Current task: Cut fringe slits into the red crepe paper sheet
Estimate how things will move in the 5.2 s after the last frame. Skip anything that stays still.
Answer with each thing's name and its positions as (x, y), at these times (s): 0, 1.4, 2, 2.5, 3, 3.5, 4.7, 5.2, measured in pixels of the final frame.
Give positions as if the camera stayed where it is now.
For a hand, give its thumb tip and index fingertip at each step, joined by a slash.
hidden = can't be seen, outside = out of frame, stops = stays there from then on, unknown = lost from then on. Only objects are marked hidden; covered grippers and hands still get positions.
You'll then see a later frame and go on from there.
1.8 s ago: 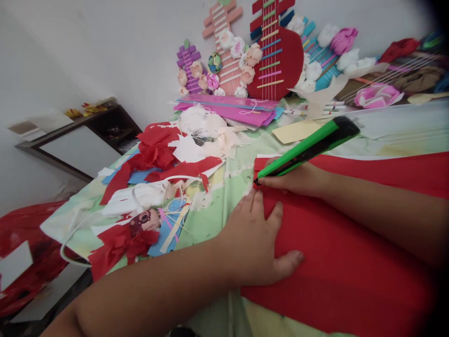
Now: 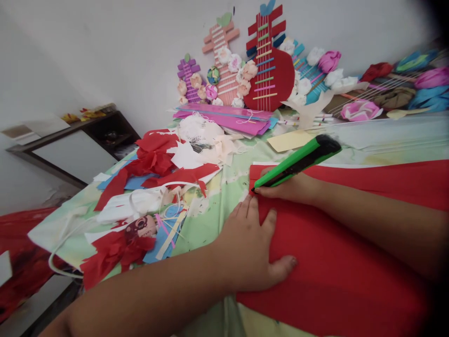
green and black utility knife: (297, 162) (307, 150) (299, 152) (287, 153) (307, 154) (296, 160) (299, 164) (296, 165)
red crepe paper sheet: (340, 251) (340, 251) (339, 249) (362, 247) (357, 243) (336, 233) stops
left hand: (297, 263)/(271, 211) (242, 192)/(240, 201) (279, 246)/(262, 234) (307, 296)/(285, 256) (310, 301)/(281, 240) (316, 304)/(291, 236) (317, 310)/(294, 241) (302, 272)/(277, 229)
right hand: (257, 190)/(266, 193) (260, 180)/(268, 183) (250, 189)/(258, 193) (253, 182)/(258, 184) (259, 175)/(264, 179) (250, 193)/(256, 196) (252, 193)/(261, 196) (252, 194)/(264, 197)

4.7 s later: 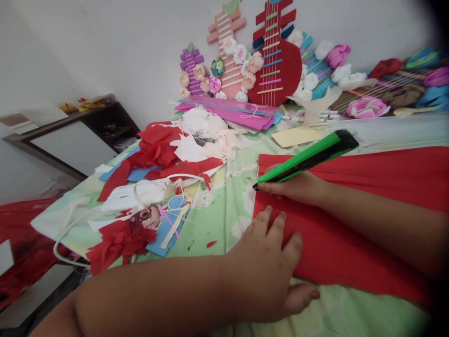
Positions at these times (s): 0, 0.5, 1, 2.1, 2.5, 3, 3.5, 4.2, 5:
green and black utility knife: (307, 158) (303, 160) (309, 158) (309, 159) (306, 159) (317, 160) (308, 160) (320, 161) (319, 158)
left hand: (320, 298)/(298, 234) (306, 263)/(281, 222) (299, 261)/(278, 224) (297, 263)/(280, 225) (299, 264)/(281, 225) (300, 265)/(281, 221) stops
right hand: (257, 187)/(265, 190) (257, 188)/(269, 191) (259, 186)/(266, 190) (260, 186)/(271, 191) (259, 188)/(270, 192) (262, 187)/(270, 192) (261, 190)/(271, 192) (263, 188)/(270, 193) (265, 188)/(274, 193)

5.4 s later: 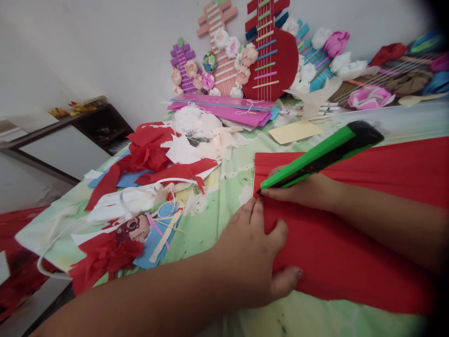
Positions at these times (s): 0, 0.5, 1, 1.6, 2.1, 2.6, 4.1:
green and black utility knife: (320, 157) (319, 153) (318, 154) (323, 151) (329, 155) (325, 153) (335, 153)
right hand: (263, 191)/(271, 195) (264, 190)/(274, 193) (263, 191)/(269, 195) (265, 191)/(276, 194) (266, 191)/(277, 194) (267, 193)/(276, 195) (273, 192)/(283, 196)

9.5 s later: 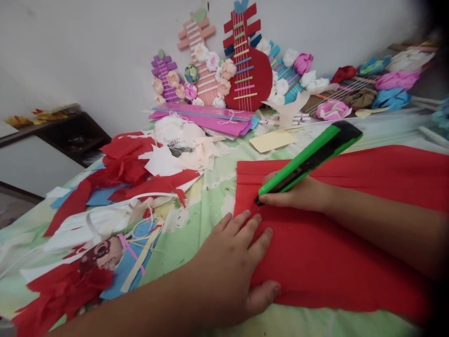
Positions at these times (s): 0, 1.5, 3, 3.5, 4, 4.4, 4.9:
green and black utility knife: (310, 161) (320, 160) (322, 158) (320, 163) (317, 161) (318, 162) (316, 168)
right hand: (260, 199)/(263, 201) (267, 200)/(268, 202) (271, 202)/(271, 205) (270, 205)/(271, 207) (269, 204)/(273, 208) (272, 202)/(272, 204) (271, 208)/(274, 211)

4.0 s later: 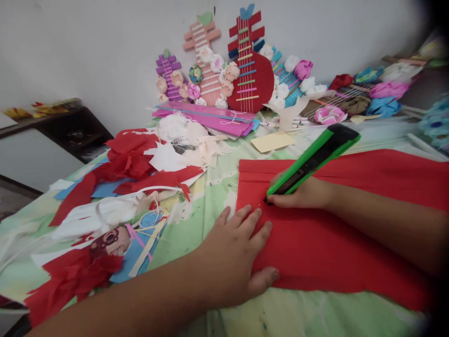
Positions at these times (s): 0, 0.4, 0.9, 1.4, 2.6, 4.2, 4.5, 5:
green and black utility knife: (314, 160) (315, 161) (313, 167) (313, 150) hidden (337, 150) (338, 149) (334, 161)
red crepe paper sheet: (337, 227) (337, 227) (337, 227) (337, 227) (337, 227) (397, 232) (382, 225) (361, 222)
right hand: (269, 199)/(272, 203) (272, 197)/(271, 200) (271, 203)/(273, 206) (280, 160)/(278, 176) (353, 273)/(352, 248) (290, 169)/(290, 172) (288, 168)/(286, 171) (274, 190)/(282, 204)

